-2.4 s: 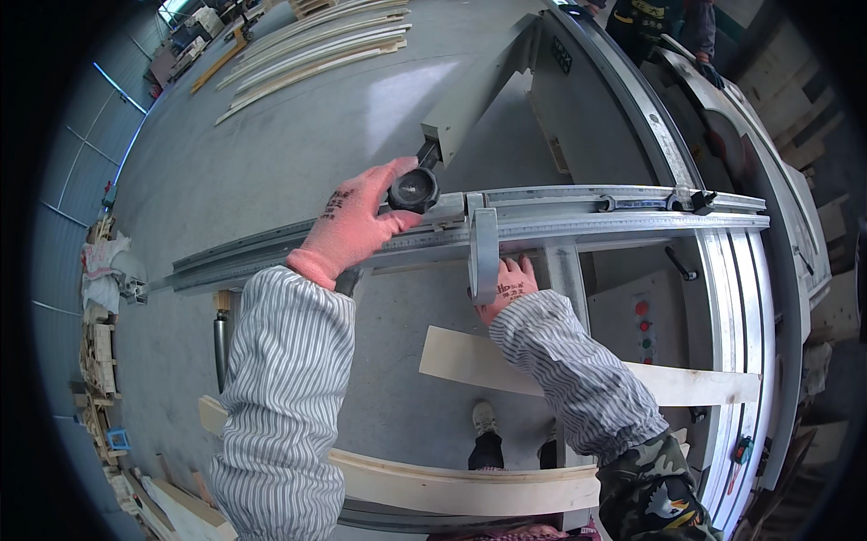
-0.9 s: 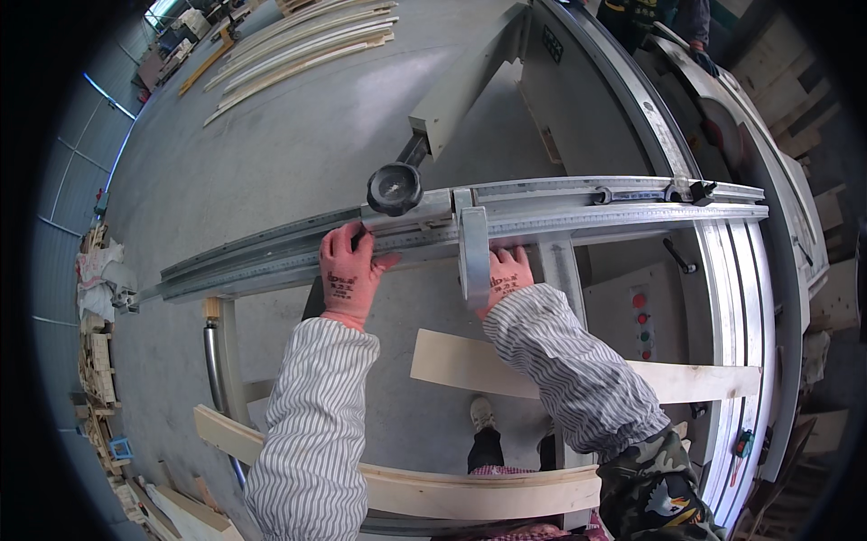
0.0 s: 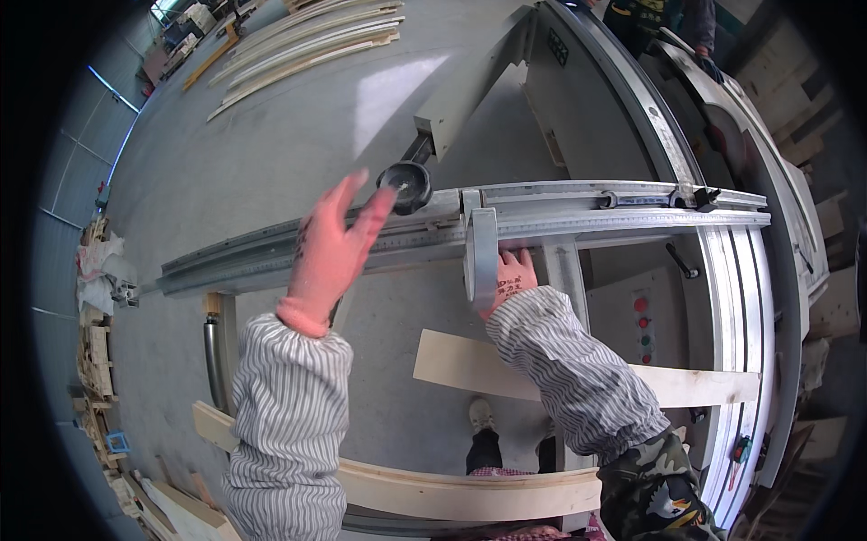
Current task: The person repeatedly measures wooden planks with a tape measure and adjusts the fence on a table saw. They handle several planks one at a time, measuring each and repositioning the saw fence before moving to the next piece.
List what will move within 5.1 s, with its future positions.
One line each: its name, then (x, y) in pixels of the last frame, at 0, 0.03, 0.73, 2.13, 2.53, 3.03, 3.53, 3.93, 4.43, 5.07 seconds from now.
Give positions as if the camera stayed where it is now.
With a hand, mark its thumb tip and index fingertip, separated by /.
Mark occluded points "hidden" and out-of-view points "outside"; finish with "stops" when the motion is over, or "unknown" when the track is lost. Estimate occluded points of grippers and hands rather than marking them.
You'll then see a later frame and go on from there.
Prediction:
wooden plank with a knot: (643, 385) (643, 385) (643, 385) (643, 385) (643, 385) (635, 383) (695, 367) (673, 341) (674, 323) (691, 312)
metal fence stop with black knob: (462, 222) (462, 222) (468, 223) (468, 222) (469, 221) (442, 228) (427, 219) (428, 222) (424, 247) (426, 255)
left hand: (397, 211)/(372, 187) (410, 207)/(380, 180) (440, 204)/(403, 172) (455, 177)/(432, 185) (453, 184)/(421, 174) (442, 189)/(423, 186) (418, 170)/(399, 175) (426, 175)/(407, 175) (417, 190)/(396, 178) (557, 333)/(525, 341)
right hand: (473, 296)/(483, 255) (473, 295)/(483, 255) (478, 295)/(483, 256) (482, 304)/(483, 262) (486, 303)/(486, 269) (589, 417)/(594, 355) (682, 381)/(675, 339) (673, 361)/(667, 321) (675, 342)/(669, 301) (648, 282)/(639, 271)

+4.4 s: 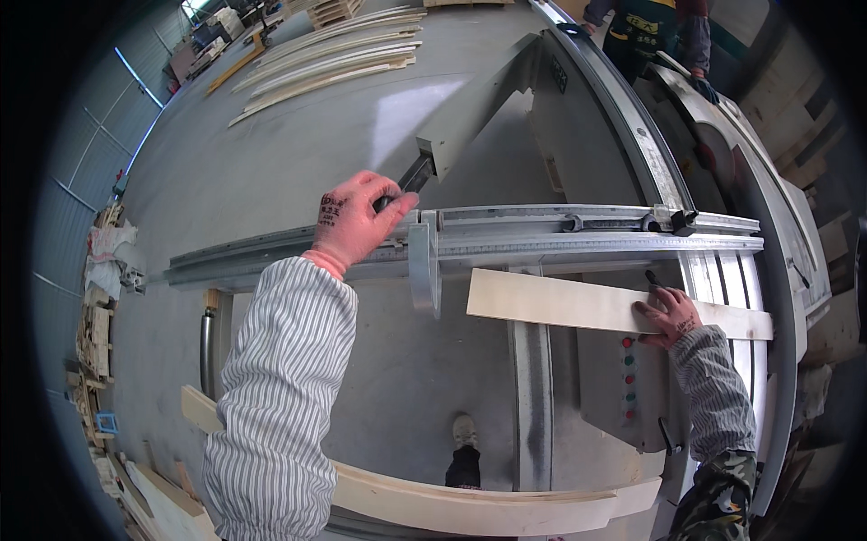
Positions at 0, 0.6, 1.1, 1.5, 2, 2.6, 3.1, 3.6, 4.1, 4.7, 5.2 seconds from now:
wooden plank with a knot: (616, 310) (606, 279) (649, 271) (643, 271) (642, 268) (638, 266) (633, 262) (629, 266) (629, 274) (658, 387) (634, 372)
sliding saw table with crosscut fence: (526, 241) (525, 240) (537, 229) (542, 232) (536, 229) (530, 233) (530, 228) (532, 232) (524, 219) stops
left hand: (405, 198)/(393, 190) (527, 325)/(504, 335) (472, 298)/(466, 313) (488, 296)/(474, 317) (485, 298)/(474, 311) (490, 299)/(480, 308) (496, 300)/(486, 309) (493, 304)/(483, 312) (523, 321)/(497, 314) (571, 403)/(561, 378) (627, 402)/(640, 357)
right hand: (644, 343)/(636, 303) (616, 286)/(610, 278) (642, 290)/(652, 233) (637, 293)/(636, 246) (636, 290)/(636, 240) (639, 285)/(642, 236) (640, 281)/(644, 232) (638, 289)/(640, 238) (649, 278)/(644, 257) (657, 434)/(677, 404) (729, 450)/(736, 436)

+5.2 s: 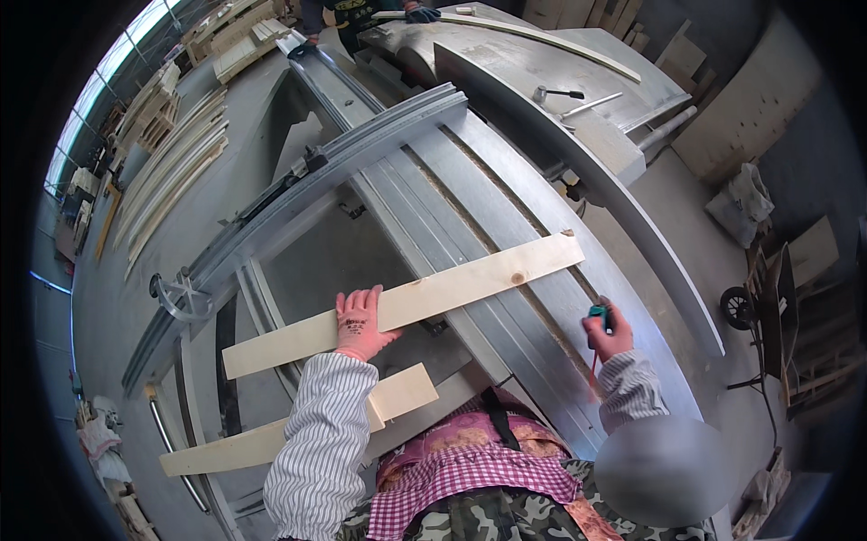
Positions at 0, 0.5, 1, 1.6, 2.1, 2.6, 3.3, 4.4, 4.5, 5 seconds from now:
wooden plank with a knot: (406, 303) (433, 350) stops
teal tape measure with orange strap: (597, 318) (354, 351) (326, 365) (318, 348) (416, 336) (621, 293) stops
left hand: (399, 334)/(379, 287) (366, 334)/(379, 326) (292, 362)/(299, 372) (322, 382)/(293, 366) (330, 383)/(296, 364) (292, 394)/(272, 369) (271, 397)/(255, 370) stops
right hand: (587, 319)/(597, 298) (390, 369)/(366, 309) (377, 388)/(352, 343) (344, 363)/(356, 345) (440, 354)/(435, 322) (622, 313)/(609, 291) (614, 312)/(603, 294) stops

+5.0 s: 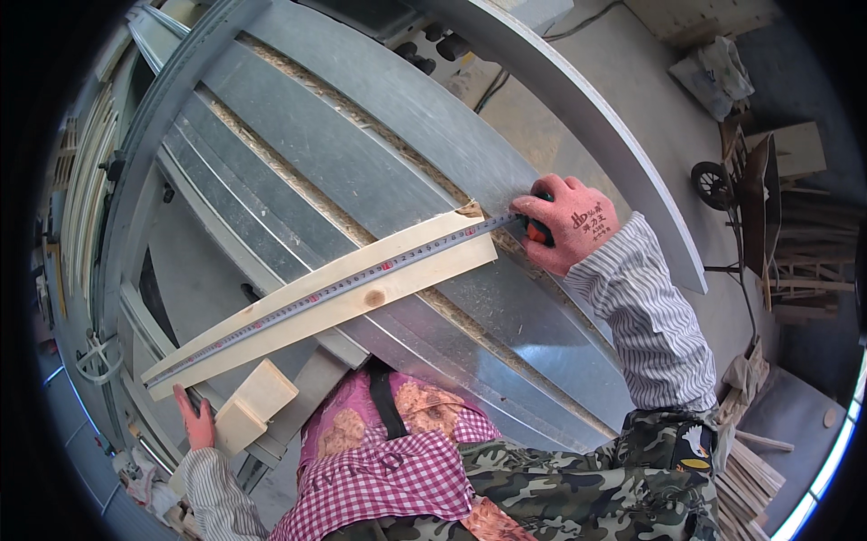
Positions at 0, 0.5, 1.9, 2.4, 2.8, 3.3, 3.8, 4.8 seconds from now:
teal tape measure with orange strap: (540, 225) (541, 225) (232, 317) (236, 263) (367, 196) (203, 299) stops
metal fence stop with black knob: (99, 360) (99, 360) (99, 360) (99, 360) (99, 360) (94, 346) (106, 328) (105, 330)
left hand: (201, 403)/(176, 384) (202, 403)/(178, 384) (201, 402)/(190, 387) (141, 414)/(129, 409) (89, 343)/(79, 331) (90, 335)/(89, 332) (86, 331)/(84, 326) (90, 340)/(86, 336)
right hand: (537, 242)/(522, 207) (534, 240)/(519, 206) (305, 295)/(276, 241) (304, 246)/(267, 201) (393, 201)/(395, 141) (157, 335)/(142, 319) (149, 342)/(147, 328) (147, 341)/(141, 322)

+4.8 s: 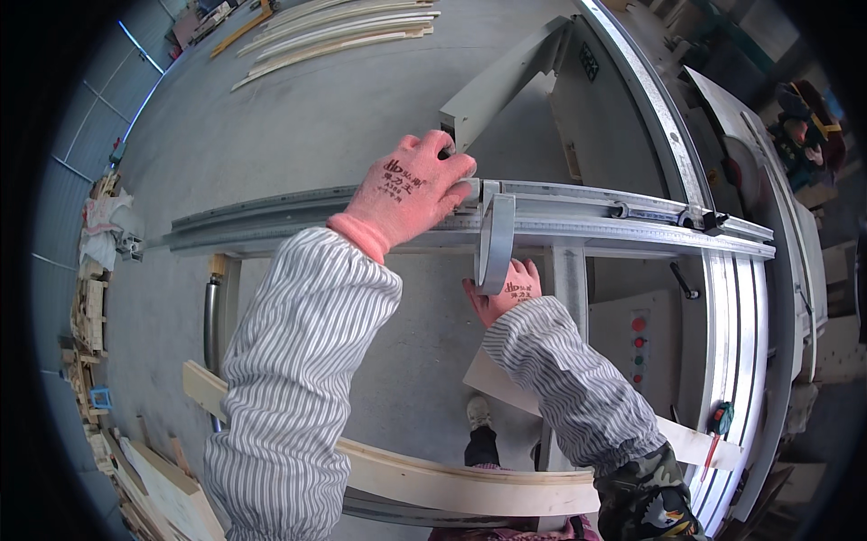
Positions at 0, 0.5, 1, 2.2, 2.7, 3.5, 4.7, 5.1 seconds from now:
left hand: (464, 183)/(454, 164) (456, 197)/(441, 146) (427, 209)/(385, 173) (411, 242)/(393, 207) (410, 242)/(393, 206) (451, 296)/(409, 240) (507, 298)/(483, 285) (512, 298)/(487, 285)

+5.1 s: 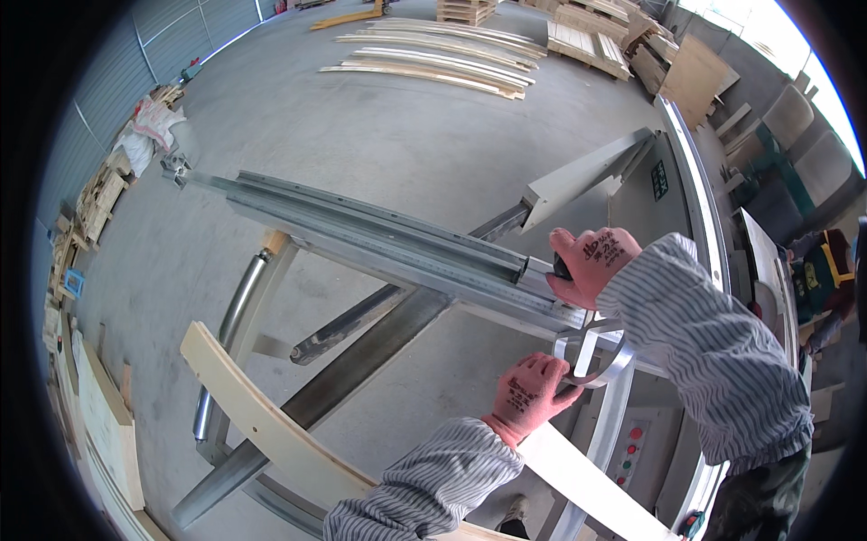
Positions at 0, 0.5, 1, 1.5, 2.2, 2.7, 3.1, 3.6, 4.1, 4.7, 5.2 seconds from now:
wooden plank with a knot: (596, 490) (596, 490) (596, 490) (613, 510) (690, 504) (693, 423) (665, 394) (675, 391) (673, 392) (674, 388) (673, 382)
sliding saw table with crosscut fence: (634, 348) (634, 348) (634, 348) (634, 348) (634, 348) (634, 340) (640, 343) (657, 350) (660, 358) (655, 355) (649, 351)
left hand: (574, 388)/(561, 371) (577, 384)/(563, 368) (578, 380)/(564, 367) (518, 443)/(509, 418) (548, 486)/(541, 466) (563, 431)/(531, 427) (567, 438)/(538, 443) (536, 429)/(509, 428) (533, 431)/(508, 429) (544, 437)/(520, 435) (554, 439)/(530, 441)
right hand: (556, 280)/(571, 251) (556, 281)/(556, 257) (551, 267)/(559, 241) outside/(644, 505) (677, 524)/(690, 491) (687, 447)/(692, 415) (671, 418)/(672, 390) (664, 410)/(670, 386) (661, 410)/(668, 387) (663, 406)/(669, 385) (666, 399)/(671, 379)

